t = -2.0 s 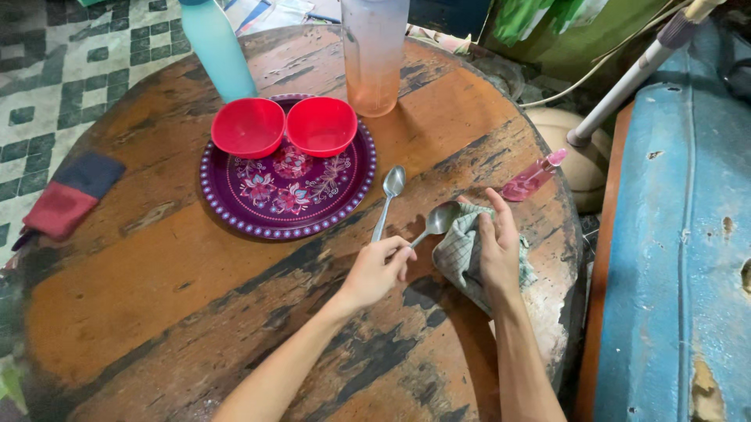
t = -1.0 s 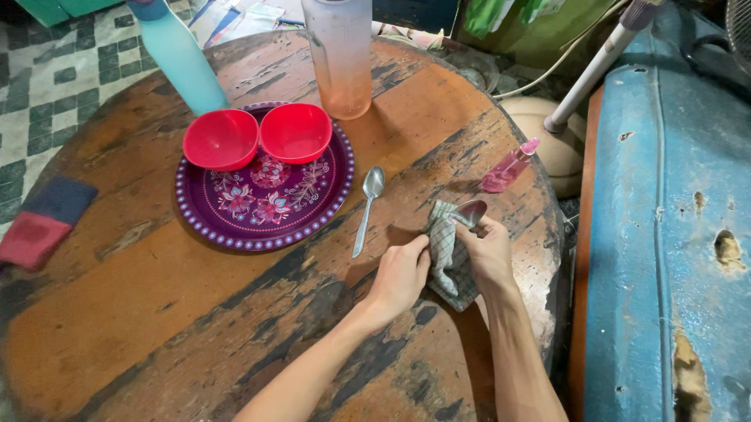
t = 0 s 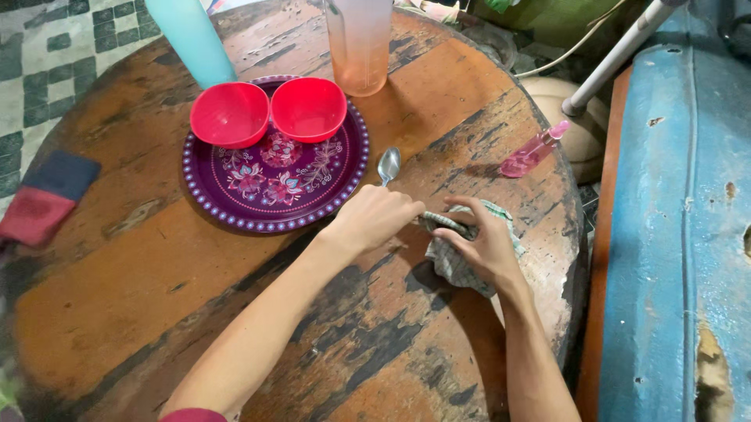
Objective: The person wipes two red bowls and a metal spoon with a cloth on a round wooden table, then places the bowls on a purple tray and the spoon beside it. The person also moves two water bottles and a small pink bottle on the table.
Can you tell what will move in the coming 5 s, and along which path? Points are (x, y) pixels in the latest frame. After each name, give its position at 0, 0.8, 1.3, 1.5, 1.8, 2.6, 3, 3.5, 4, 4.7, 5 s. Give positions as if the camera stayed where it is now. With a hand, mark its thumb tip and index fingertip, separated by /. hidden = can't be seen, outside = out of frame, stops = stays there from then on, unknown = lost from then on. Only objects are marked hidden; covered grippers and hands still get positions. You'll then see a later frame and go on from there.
large metal spoon: (424, 216) (435, 221) (438, 216) (436, 217) (427, 217) (359, 200) (278, 237) (297, 227) (374, 177) (395, 174) (422, 177)
green checkered cloth: (467, 250) (465, 254) (467, 255) (476, 253) (473, 243) (383, 247) (357, 259) (351, 257) (394, 243) (420, 244) (418, 235)
left hand: (405, 225)/(409, 213) (413, 214)/(414, 214) (412, 207)/(421, 205) (408, 215)/(405, 212) (403, 230)/(404, 237) (339, 244)/(348, 235) (260, 260)/(266, 270) (325, 270)/(315, 248) (391, 217)/(380, 213) (391, 213)/(392, 198) (400, 211)/(417, 179)
right hand: (442, 233)/(449, 205) (437, 234)/(459, 232) (446, 232)/(463, 231) (453, 223)/(466, 219) (480, 201)/(473, 203) (360, 206)/(355, 202) (325, 227)/(322, 203) (374, 247)/(359, 220) (412, 240)/(402, 211) (448, 215)/(457, 218) (423, 264)/(439, 246)

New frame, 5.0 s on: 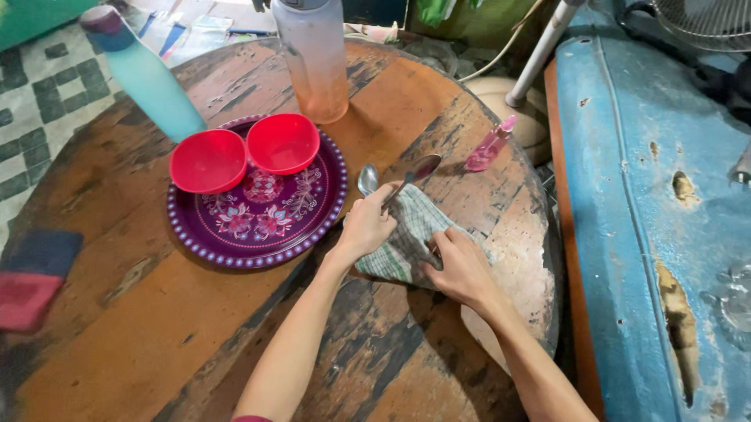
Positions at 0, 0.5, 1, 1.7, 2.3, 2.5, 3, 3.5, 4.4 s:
large metal spoon: (404, 184) (404, 166) (388, 163) (380, 187) (376, 190) (370, 196) (351, 190) (284, 190) (219, 243)
green checkered cloth: (411, 238) (451, 236) (416, 232) (411, 229) (402, 228) (390, 229) (368, 253) (336, 249) (267, 269)
left hand: (389, 219)/(399, 187) (405, 199)/(403, 193) (388, 184)/(378, 190) (407, 224)/(393, 220) (378, 228)/(384, 217) (394, 250)/(379, 220) (337, 231)/(364, 216) (291, 215)/(305, 217) (244, 282)/(243, 262)
right hand: (421, 263)/(432, 244) (490, 225)/(481, 217) (399, 259)/(413, 217) (412, 233)/(398, 216) (391, 235)/(388, 223) (374, 259)/(381, 197) (402, 253)/(374, 212) (363, 271)/(354, 218) (270, 245)/(282, 191)

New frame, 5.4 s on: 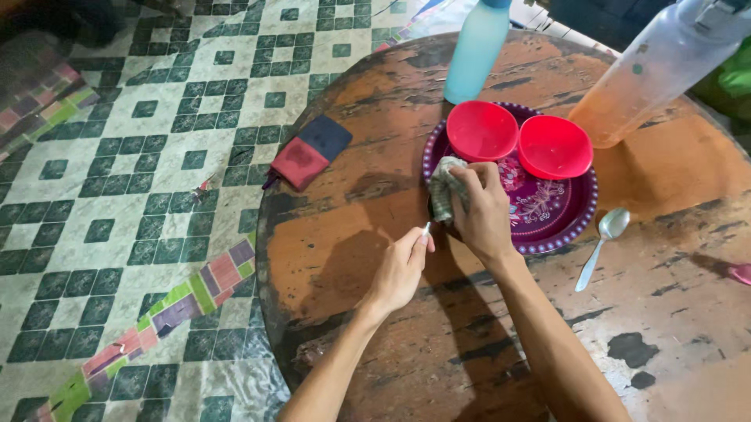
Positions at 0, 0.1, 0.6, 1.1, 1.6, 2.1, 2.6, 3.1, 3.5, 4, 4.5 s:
large metal spoon: (428, 225) (417, 226) (398, 213) (379, 199) hidden hidden hidden hidden hidden (355, 195) (344, 230)
green checkered cloth: (446, 188) (435, 190) (397, 209) (392, 237) (385, 201) (376, 197) (376, 199) (373, 202) (379, 195) (378, 208) (372, 239)
left hand: (424, 239)/(427, 250) (414, 235)/(420, 247) (385, 231)/(393, 245) (372, 228)/(381, 243) (376, 230)/(379, 242) (367, 230)/(370, 244) (362, 220)/(368, 234) (364, 222)/(373, 229) (366, 222)/(374, 224) (339, 216)/(340, 222) (342, 215)/(340, 218)
right hand: (454, 191)/(454, 168) (443, 201)/(440, 175) (405, 218)/(400, 196) (401, 235)/(396, 212) (412, 189)/(405, 177) (398, 188)/(394, 178) (393, 192)/(388, 184) (392, 188)/(384, 184) (397, 183)/(390, 173) (371, 203)/(376, 185) (359, 236)/(370, 220)

